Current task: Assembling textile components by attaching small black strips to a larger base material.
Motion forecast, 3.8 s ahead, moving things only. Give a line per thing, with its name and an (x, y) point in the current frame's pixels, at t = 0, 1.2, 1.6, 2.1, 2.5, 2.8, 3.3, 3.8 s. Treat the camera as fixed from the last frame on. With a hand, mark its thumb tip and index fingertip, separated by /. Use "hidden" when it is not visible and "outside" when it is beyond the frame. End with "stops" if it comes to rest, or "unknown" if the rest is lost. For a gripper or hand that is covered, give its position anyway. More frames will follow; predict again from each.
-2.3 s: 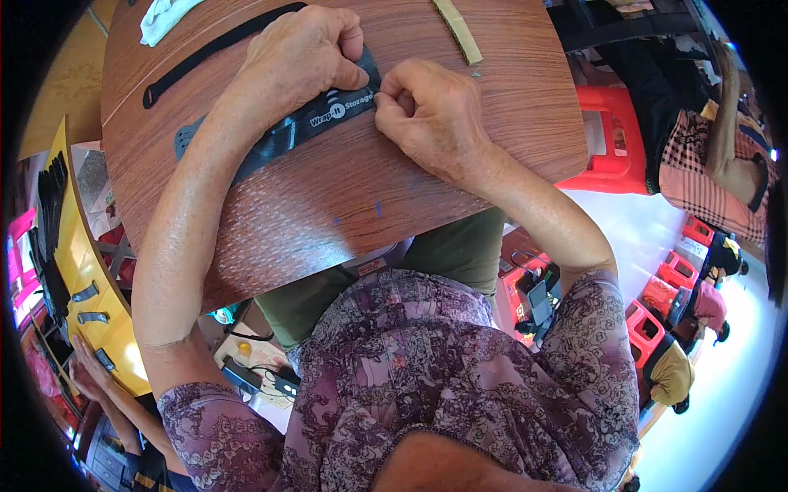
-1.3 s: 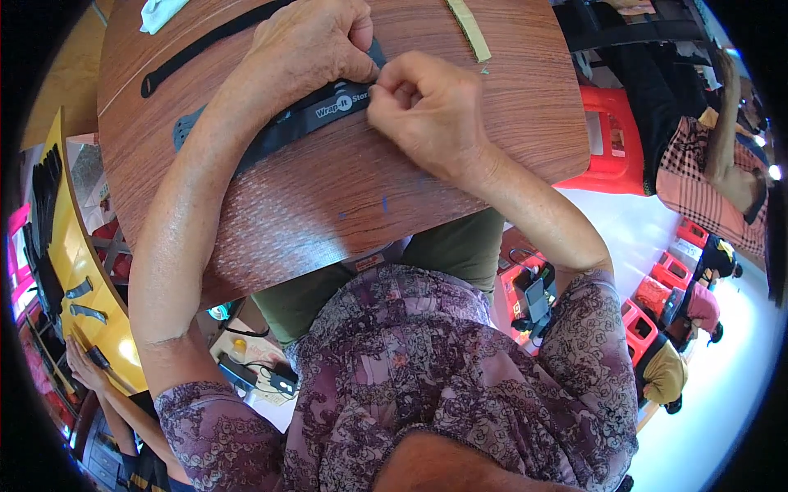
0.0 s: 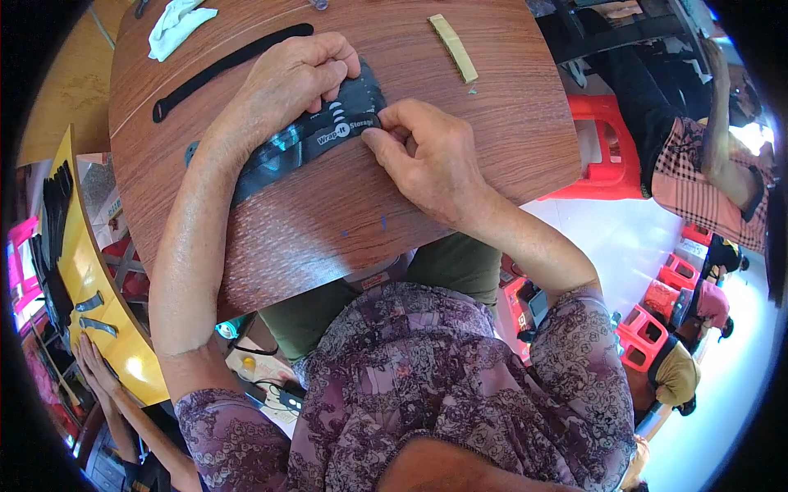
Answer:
black Wrap-It logo strap: (299, 150) (293, 157) (292, 158) (300, 155) (299, 154) (305, 121) (290, 120) (278, 143)
left hand: (339, 71)/(348, 76) (358, 105)/(350, 76) (318, 84)/(314, 51) (294, 131)/(307, 105) (355, 126)/(366, 108) (345, 134)/(339, 116) (326, 125)/(322, 106) (275, 157)/(267, 135)
right hand: (373, 136)/(385, 123) (373, 141)/(381, 135) (363, 140)/(371, 136) (374, 142)/(371, 131) (384, 136)/(377, 122) (391, 131)/(375, 113) (379, 137)/(376, 127) (377, 139)/(372, 128)

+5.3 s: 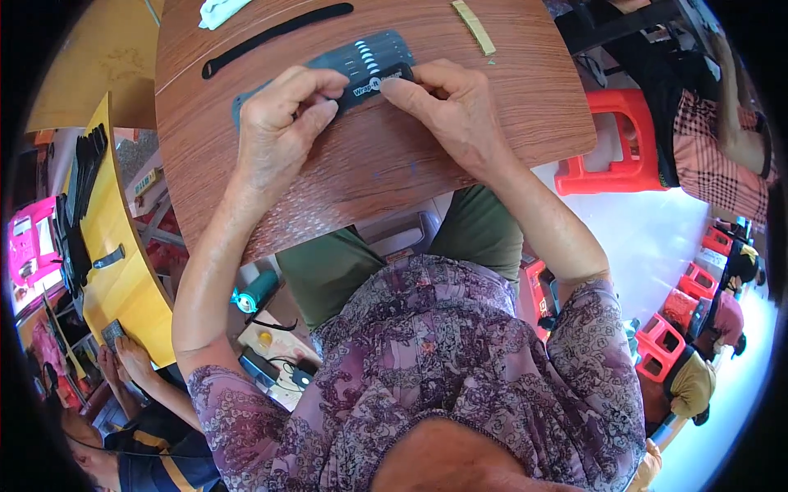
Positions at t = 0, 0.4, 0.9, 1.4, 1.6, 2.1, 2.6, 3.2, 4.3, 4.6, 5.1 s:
black Wrap-It logo strap: (273, 32) (273, 32) (273, 32) (273, 32) (273, 32) (273, 32) (273, 32) (273, 32) (273, 32) (274, 36) (267, 16)
left hand: (330, 104)/(341, 78) (327, 114)/(331, 93) (324, 122)/(345, 99) (322, 125)/(346, 101) (324, 125)/(344, 103) (323, 126)/(344, 101) (321, 128)/(343, 103) (318, 132)/(344, 102) (348, 167)/(337, 120) (212, 66)/(202, 52) (226, 59)/(215, 51)
right hand: (391, 93)/(410, 98) (399, 82)/(408, 87) (422, 83)/(427, 94) (421, 81)/(423, 89) (420, 81)/(426, 91) (421, 80)/(426, 90) (416, 79)/(428, 92) (419, 78)/(426, 88) (410, 115)/(402, 79) (437, 98)/(440, 76) (440, 86)/(439, 73)

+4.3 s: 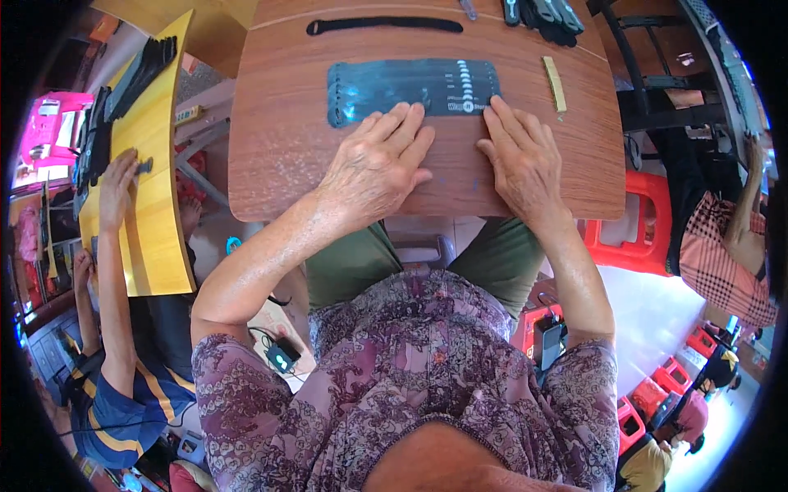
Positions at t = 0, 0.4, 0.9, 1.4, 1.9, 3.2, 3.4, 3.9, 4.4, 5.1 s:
black Wrap-It logo strap: (384, 21) (385, 28) (380, 7) (383, 7) outside (464, 187) (466, 173) (459, 180) (427, 142) (423, 129)
left hand: (420, 169)/(428, 125) (326, 29)/(320, 12) (332, 29)/(325, 17) (344, 28)/(333, 26) (336, 5)/outside (369, 156)/(370, 152) (383, 189)/(386, 182) (387, 186)/(392, 177) (349, 152)/(343, 133) (344, 143)/(333, 120)
right hand: (486, 144)/(492, 112) (513, 138)/(522, 121) (517, 129)/(521, 118) (524, 129)/(528, 120) (533, 125)/(536, 117) (527, 175)/(517, 154) (526, 163)/(518, 144) (435, 182)/(433, 156) (377, 133)/(380, 138) (364, 113)/(373, 117)

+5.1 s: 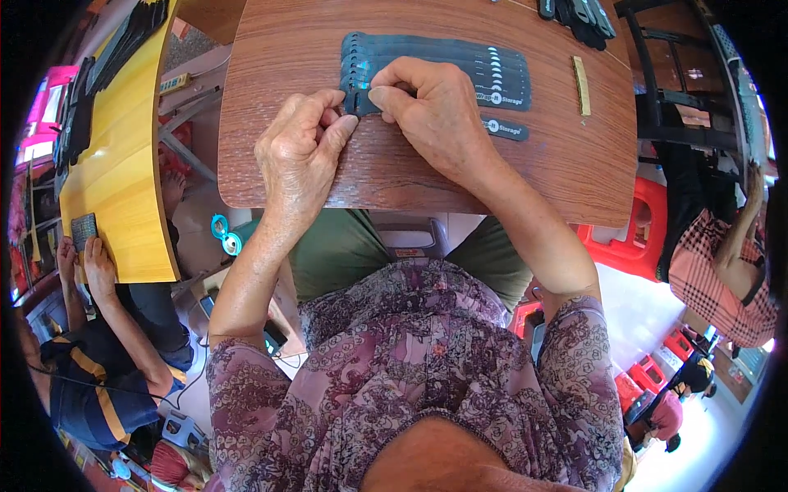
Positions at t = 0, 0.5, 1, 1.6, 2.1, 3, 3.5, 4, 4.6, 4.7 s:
right hand: (377, 93)/(387, 97) (378, 93)/(381, 91) (372, 92)/(382, 96) (373, 93)/(386, 94) (375, 90)/(387, 93) (373, 93)/(383, 92) (371, 93)/(369, 85) stops

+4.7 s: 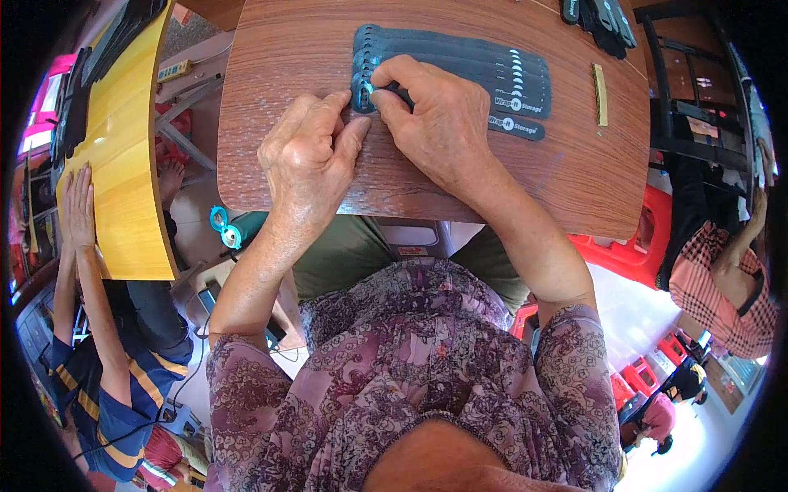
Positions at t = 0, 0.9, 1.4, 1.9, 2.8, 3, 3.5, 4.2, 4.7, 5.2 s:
left hand: (359, 124)/(348, 98) (359, 135)/(365, 92) (365, 133)/(369, 97) (367, 130)/(370, 99) (357, 122)/(380, 91) (357, 123)/(382, 90) (355, 125)/(372, 94) stops
right hand: (380, 95)/(385, 81) (386, 93)/(391, 84) (389, 92)/(390, 82) (421, 92)/(430, 86) (539, 115)/(533, 111) (543, 114)/(537, 111) (541, 117)/(541, 111) (539, 117)/(556, 100) stops

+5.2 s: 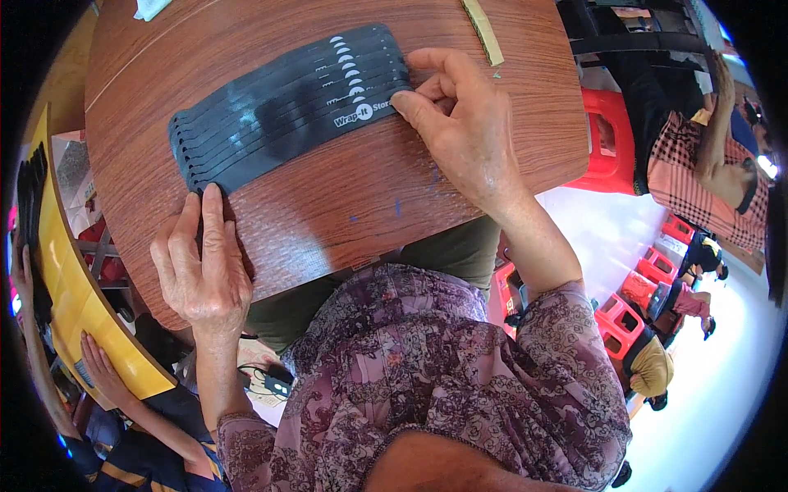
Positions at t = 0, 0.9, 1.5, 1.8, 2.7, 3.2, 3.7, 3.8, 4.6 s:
tan cardboard strip: (484, 30) (484, 30) (484, 30) (484, 30) (484, 30) (484, 30) (484, 30) (484, 30) (399, 56)
right hand: (403, 97)/(416, 60) (404, 95)/(417, 64) (409, 88)/(420, 61) (415, 93)/(429, 70) (381, 161)/(402, 100) (438, 114)/(443, 88) (433, 100)/(440, 80) (471, 65)/(482, 50) (406, 66)/(413, 58)

